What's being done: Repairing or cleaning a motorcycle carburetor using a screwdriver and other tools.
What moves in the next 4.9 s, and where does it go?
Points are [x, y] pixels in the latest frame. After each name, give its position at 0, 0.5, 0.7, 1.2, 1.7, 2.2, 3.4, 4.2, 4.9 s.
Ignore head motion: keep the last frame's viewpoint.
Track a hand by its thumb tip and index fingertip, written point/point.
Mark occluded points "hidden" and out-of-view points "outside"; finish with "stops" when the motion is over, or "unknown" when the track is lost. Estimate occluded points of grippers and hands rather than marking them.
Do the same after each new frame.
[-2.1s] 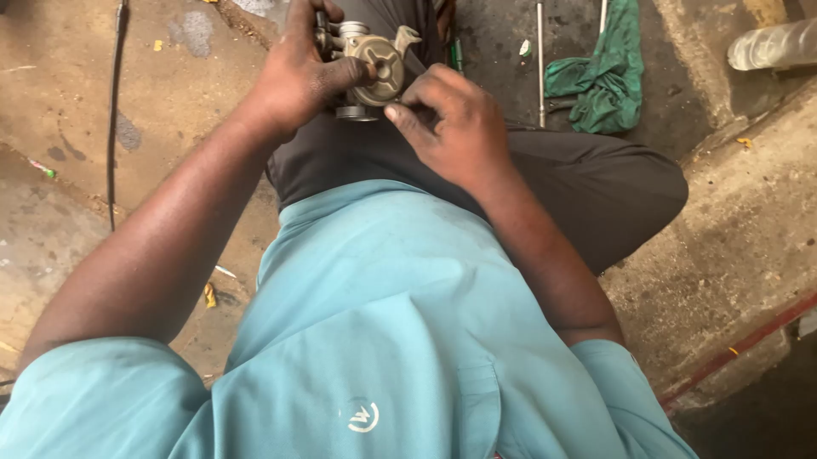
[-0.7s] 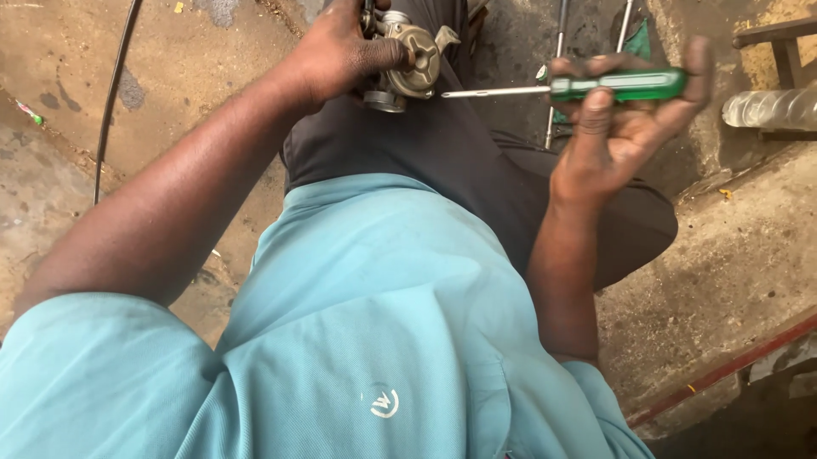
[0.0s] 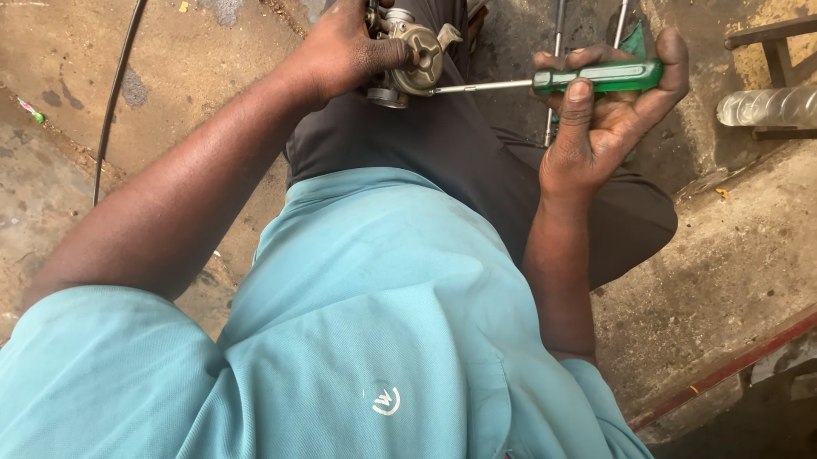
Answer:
metal carburetor: [405, 59] [409, 69] [405, 65] [406, 66] [407, 68] [408, 65] [405, 64] [409, 74] [413, 76]
green-handled screwdriver: [549, 83] [537, 102] [530, 102] [526, 107] [524, 111] [528, 113] [525, 111] [520, 116] [549, 99]
left hand: [414, 58]/[391, 8] [415, 74]/[390, 13] [410, 65]/[386, 10] [412, 70]/[388, 12] [412, 74]/[389, 11] [413, 71]/[390, 11] [407, 69]/[387, 12] [419, 89]/[395, 13] [421, 95]/[398, 18]
right hand: [579, 84]/[668, 48] [570, 98]/[646, 44] [551, 108]/[623, 55] [538, 108]/[608, 54] [536, 101]/[606, 57] [533, 124]/[620, 69] [533, 110]/[612, 58] [526, 101]/[604, 54] [596, 112]/[653, 86]

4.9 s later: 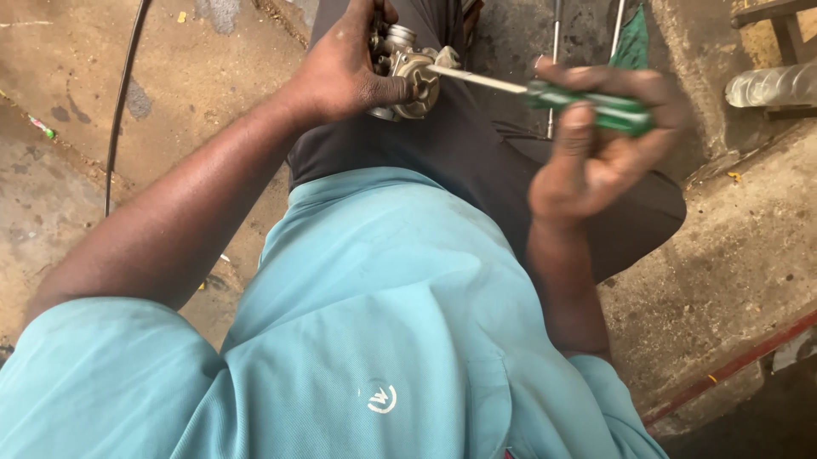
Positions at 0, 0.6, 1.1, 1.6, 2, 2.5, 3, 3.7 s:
green-handled screwdriver: [539, 94] [504, 96] [504, 98] [501, 101] [501, 102] [499, 95] stops
right hand: [587, 106]/[645, 77] [534, 113]/[584, 85] [530, 116]/[591, 87] [526, 121]/[583, 90] [515, 111]/[586, 71] [519, 104]/[584, 61] [514, 117]/[573, 80] [517, 100]/[564, 66]

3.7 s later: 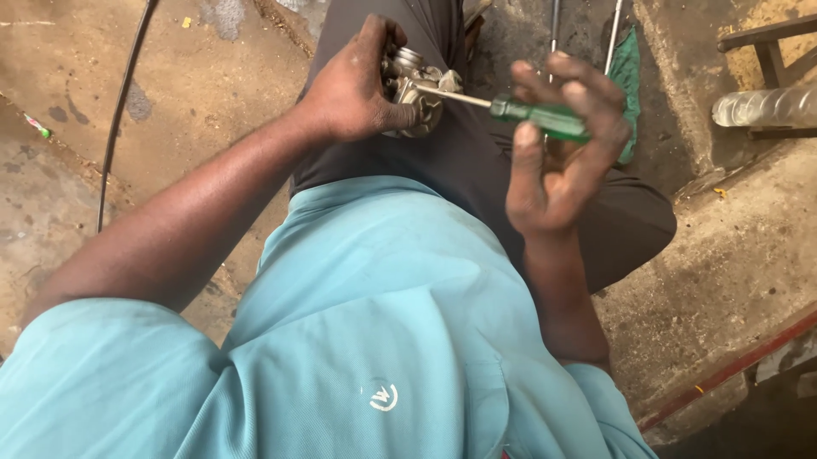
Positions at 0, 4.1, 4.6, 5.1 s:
green-handled screwdriver: [504, 108] [462, 109] stops
right hand: [518, 113]/[563, 81] [453, 122]/[461, 84] stops

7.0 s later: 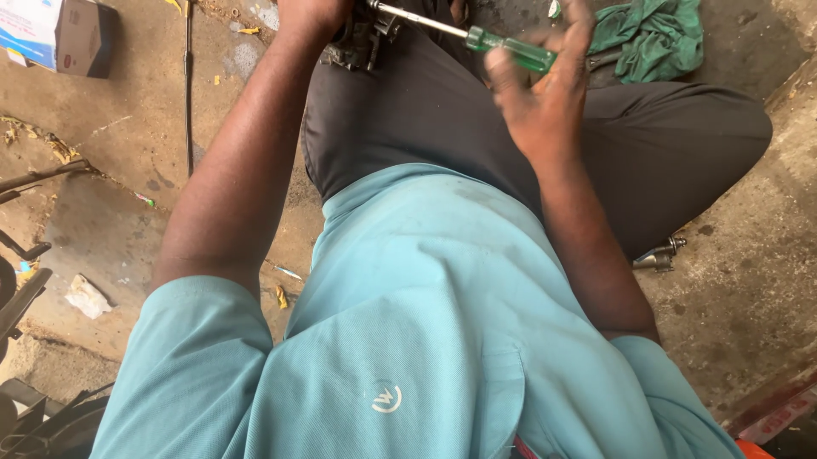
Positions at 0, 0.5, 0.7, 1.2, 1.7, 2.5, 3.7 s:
green-handled screwdriver: [467, 34] [470, 46] [477, 50] [463, 51] stops
right hand: [503, 51]/outside [503, 68]/[568, 7] [513, 70]/[578, 17] [506, 74]/[555, 23] [507, 75]/[559, 17] [506, 79]/[557, 24] [503, 79]/[550, 33]

